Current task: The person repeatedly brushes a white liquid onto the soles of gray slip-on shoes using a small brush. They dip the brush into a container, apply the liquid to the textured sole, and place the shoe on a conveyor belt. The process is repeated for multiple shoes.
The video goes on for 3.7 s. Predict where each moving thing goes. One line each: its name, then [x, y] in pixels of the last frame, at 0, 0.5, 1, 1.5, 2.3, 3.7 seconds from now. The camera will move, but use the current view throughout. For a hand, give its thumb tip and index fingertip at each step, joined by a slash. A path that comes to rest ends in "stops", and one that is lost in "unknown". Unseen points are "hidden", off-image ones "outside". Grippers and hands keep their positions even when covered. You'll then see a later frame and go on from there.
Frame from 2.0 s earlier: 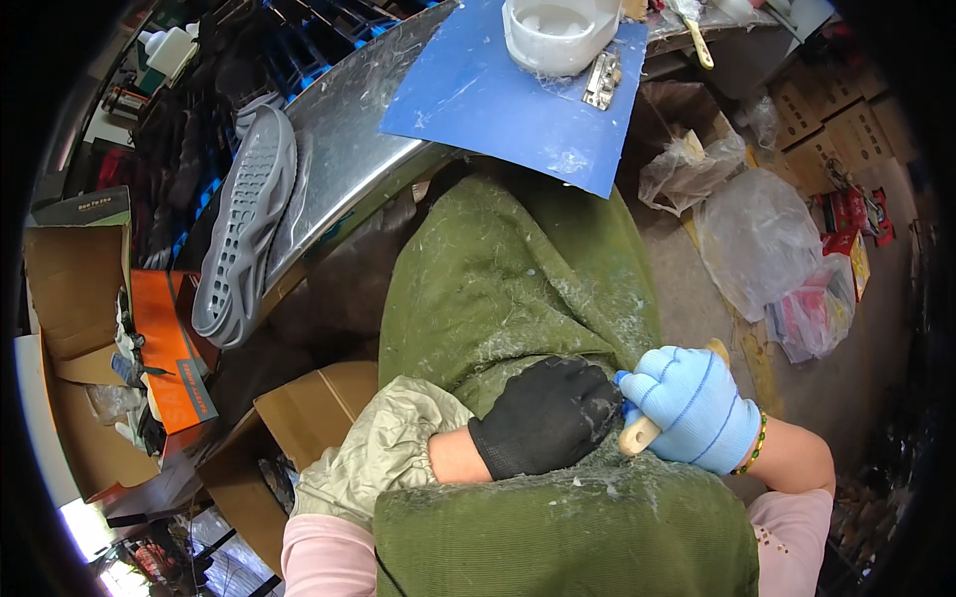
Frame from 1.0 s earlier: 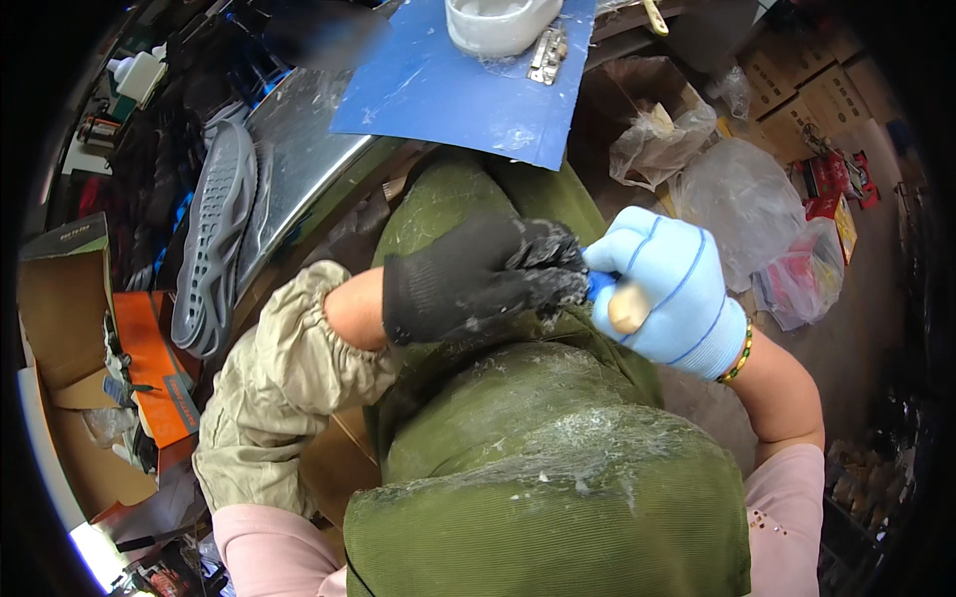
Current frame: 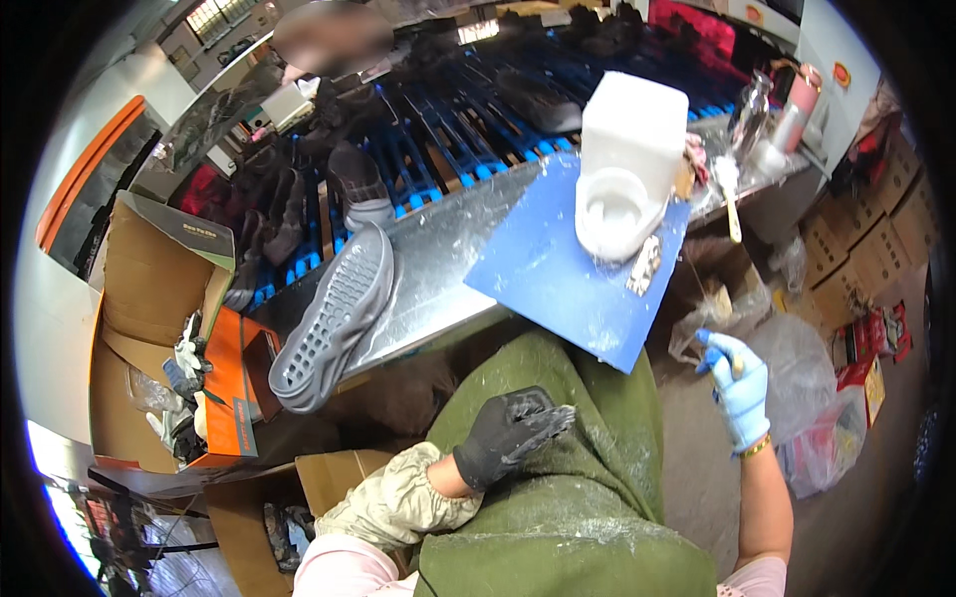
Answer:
small wooden-handled brush: [720, 355] [715, 264] [639, 69] [639, 65] [637, 70] [627, 73]
gray shoe sole: [332, 316] [332, 316] [332, 316] [332, 316] [341, 300] outside
gray shoe sole: [538, 99] [538, 99] [538, 99] [547, 111] [444, 194] [452, 164]
left hand: [560, 432]/[566, 414] [519, 390]/[509, 338] [540, 282]/[539, 240] [581, 136]/[573, 114] [358, 312]/[329, 244] [502, 245]/[510, 181]
right hand: [711, 357]/[705, 336] [763, 233]/[716, 246] [655, 59]/[638, 56] [658, 58]/[638, 56] [655, 59]/[634, 53] [623, 64]/[615, 64]

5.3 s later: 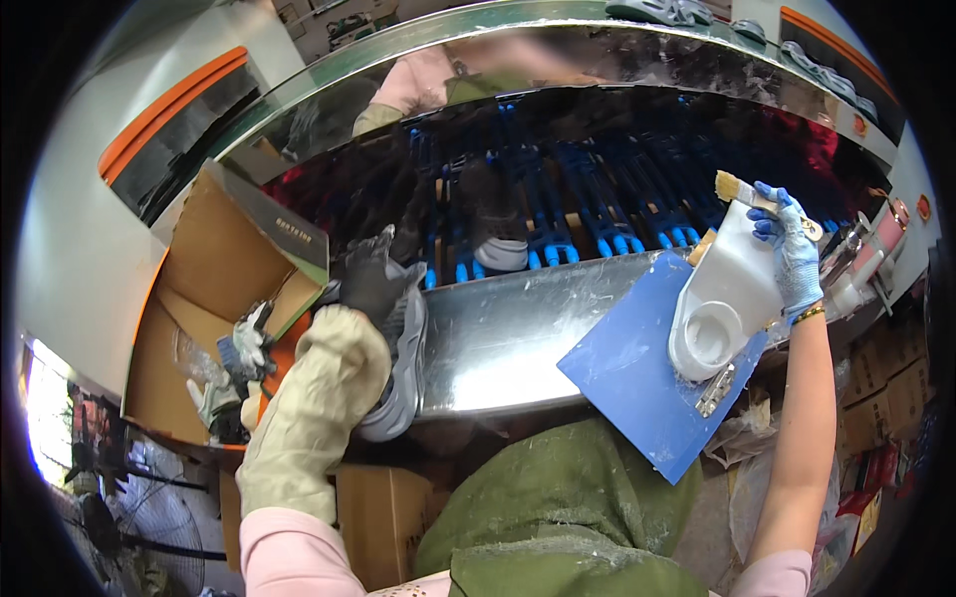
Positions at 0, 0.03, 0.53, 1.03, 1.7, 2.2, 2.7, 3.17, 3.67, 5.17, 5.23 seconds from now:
small wooden-handled brush: [766, 204] [769, 206] [764, 208] [732, 325] [773, 352] [576, 399] [562, 415] [553, 524] [549, 517] [748, 333] [760, 330]
gray shoe sole: hidden hidden hidden [516, 428] [556, 431] [555, 432] [543, 440] [550, 434] [558, 417] stops
left hand: [414, 284]/[386, 241] [422, 265]/[393, 224] [414, 194]/[408, 185] [505, 520]/[507, 504] [506, 426]/[571, 438] [526, 434]/[566, 443] [502, 441]/[518, 431] [516, 454]/[555, 442] [528, 427]/[561, 426] [537, 412]/[579, 421] [534, 413]/[580, 422]
right hand: [783, 198]/[767, 192] [786, 197]/[770, 192] [776, 199]/[763, 188] [744, 312]/[733, 304] [767, 346]/[754, 340] [569, 404]/[567, 399] [559, 408]/[559, 394] [541, 538]/[535, 523] [542, 523]/[534, 513] [747, 321]/[735, 311] [745, 326]/[739, 320]

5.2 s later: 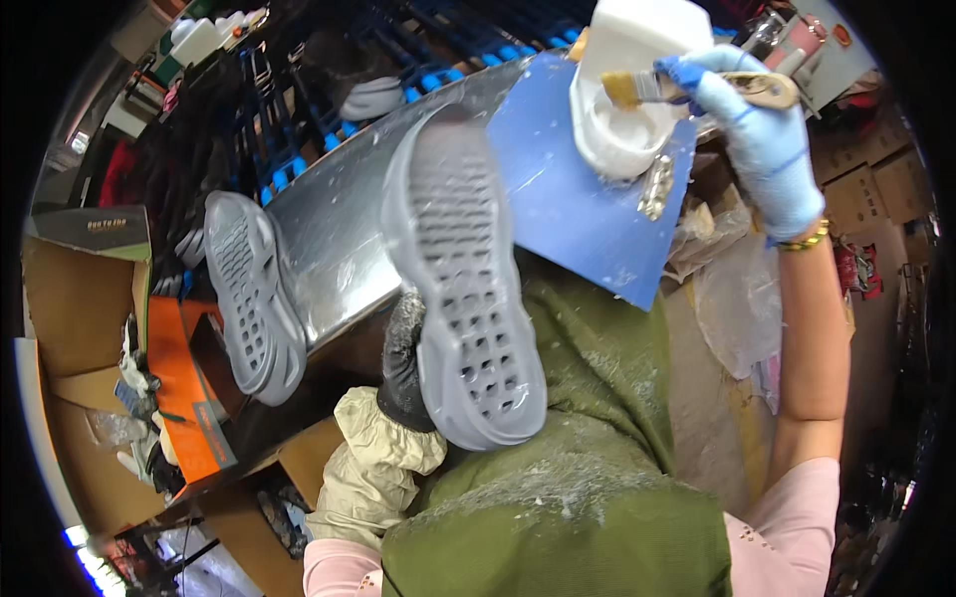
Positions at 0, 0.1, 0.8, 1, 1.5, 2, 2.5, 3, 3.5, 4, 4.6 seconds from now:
small wooden-handled brush: [696, 90] [705, 94] [556, 262] [590, 203] [511, 201] [547, 142] [618, 148] [646, 284] [615, 277] [576, 362] [432, 169]
gray shoe sole: [463, 279] [470, 273] [516, 289] [516, 288] [483, 312] [472, 308] [493, 276] [418, 234] [430, 227] [435, 257] [468, 332]
left hand: [439, 274]/[501, 267] [436, 277]/[503, 267] [508, 302]/[546, 292] [513, 307]/[557, 299] [451, 313]/[505, 301] [428, 299]/[502, 283] [472, 276]/[510, 269] [427, 277]/[469, 260] [415, 275]/[473, 264] [436, 284]/[506, 276] [392, 296]/[459, 274]
right hand: [690, 72]/[668, 66] [684, 90]/[671, 88] [554, 269]/[537, 250] [579, 202]/[567, 197] [526, 187]/[508, 179] [537, 149]/[523, 142] [593, 164]/[583, 158] [613, 281]/[611, 273] [611, 273]/[602, 258] [585, 339]/[578, 339] [452, 206]/[413, 192]

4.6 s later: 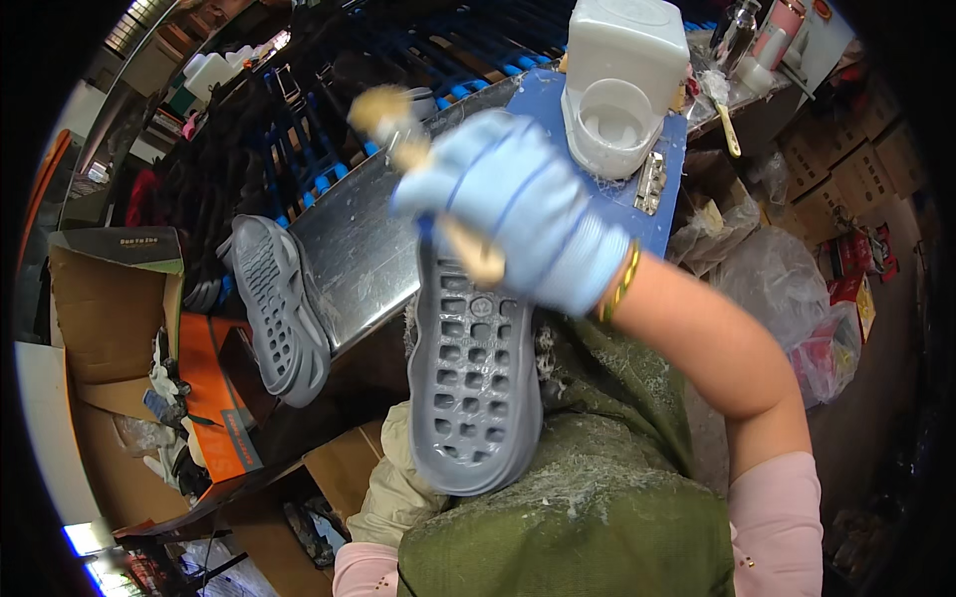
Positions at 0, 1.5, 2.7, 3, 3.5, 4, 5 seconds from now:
small wooden-handled brush: [429, 182] [590, 56] outside outside outside outside [661, 100]
gray shoe sole: [475, 328] [443, 299] [435, 310] [416, 245] hidden hidden hidden
gray shoe sole: [379, 91] [379, 91] [379, 91] [379, 91] [379, 91] [397, 73] [501, 333]
left hand: [407, 302]/[467, 279] [410, 333]/[477, 307] [385, 374]/[449, 338] [339, 331]/[413, 285] outside [440, 105]/[428, 77] [435, 437]/[459, 397]
right hand: [449, 212]/[413, 202] [612, 71]/[581, 52] outside outside outside outside [647, 89]/[639, 93]

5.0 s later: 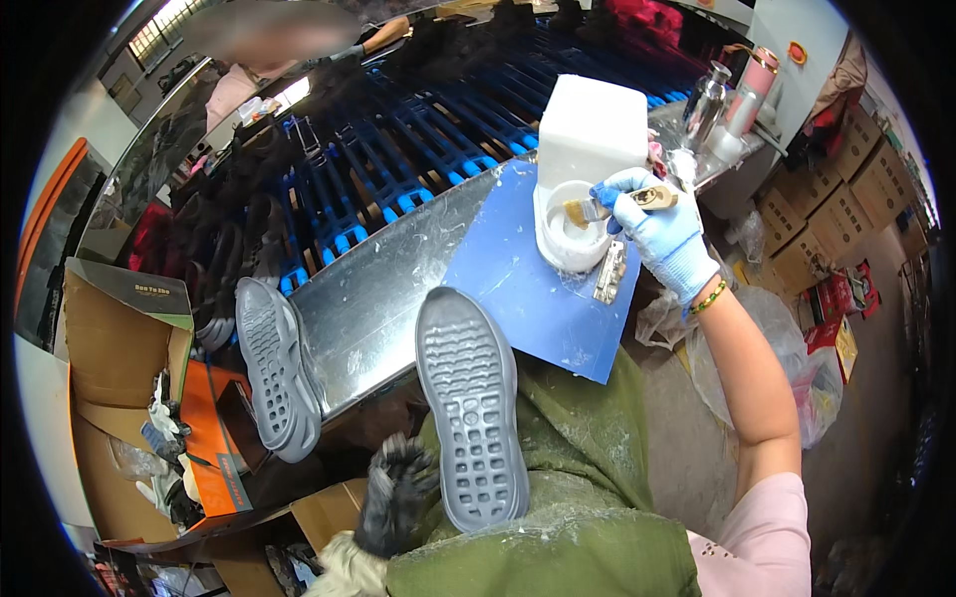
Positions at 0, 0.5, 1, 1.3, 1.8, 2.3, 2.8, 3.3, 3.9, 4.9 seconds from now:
small wooden-handled brush: [620, 203] [605, 269] [476, 471] [444, 343] [489, 480] [471, 459] [644, 216] [530, 415] [615, 201] [506, 258]
gray shoe sole: [471, 409] [457, 383] [452, 389] [450, 403] [454, 388] [451, 367] [466, 362] [473, 348] [443, 358] [483, 389]
left hand: [411, 492]/[433, 460] [435, 405]/[484, 395] [436, 420]/[480, 414] [435, 428]/[471, 419] [450, 417]/[482, 410] [430, 423]/[466, 395] [430, 388]/[482, 369] [455, 384]/[493, 378] [411, 356]/[481, 344] [460, 379]/[513, 371]
right hand: [607, 194]/[601, 197] [631, 245]/[607, 250] [466, 467]/[464, 464] [435, 339]/[432, 337] [472, 463]/[470, 459] [469, 454]/[465, 446] [648, 204]/[629, 209] [524, 409]/[516, 407] [594, 200]/[595, 207] [490, 270]/[486, 265]

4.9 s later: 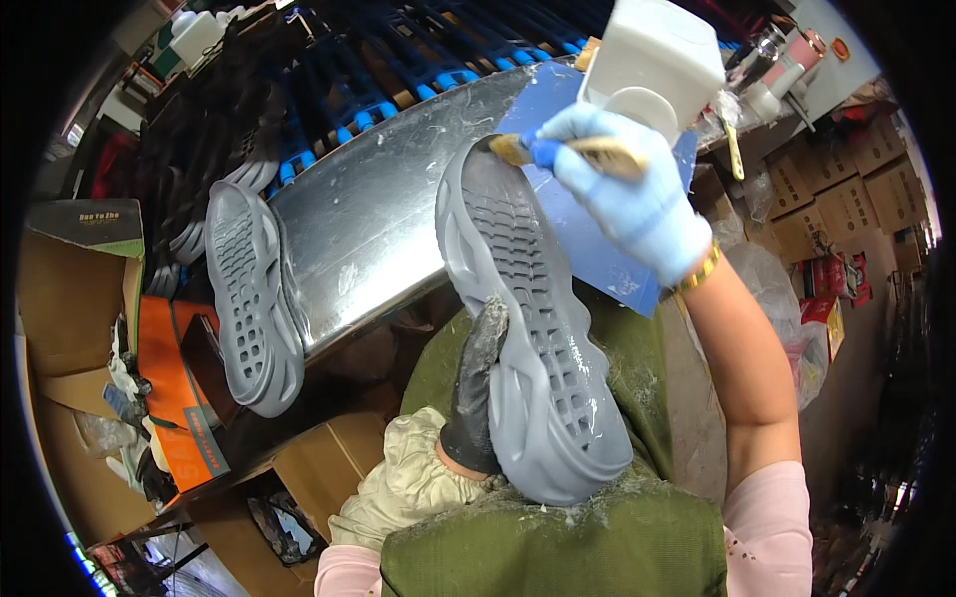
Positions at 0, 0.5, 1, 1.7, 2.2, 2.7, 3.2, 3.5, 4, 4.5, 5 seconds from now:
small wooden-handled brush: [568, 152] [565, 153] [600, 260] [627, 315] [627, 334] [622, 349] [532, 341] [491, 163] [683, 71] [583, 351] [514, 332]
gray shoe sole: [527, 321] [495, 332] [504, 279] [443, 259] [420, 239] [457, 261] [478, 295] [483, 359] [468, 346] [470, 322] [486, 338]
left hand: [496, 307]/[557, 298] [465, 314]/[512, 295] [491, 293]/[544, 280] [455, 295]/[495, 273] [452, 310]/[497, 307] [521, 302]/[557, 296] [430, 350]/[486, 336] [432, 354]/[494, 340] [413, 360]/[494, 336] [469, 351]/[511, 339] [461, 367]/[502, 349]
right hand: [546, 165]/[540, 159] [544, 164]/[534, 155] [589, 275]/[581, 269] [626, 313]/[627, 304] [620, 308]/[613, 319] [614, 338]/[602, 333] [521, 400]/[469, 357] [453, 210]/[435, 176] [756, 82]/[669, 41] [619, 318]/[578, 326] [525, 358]/[510, 347]

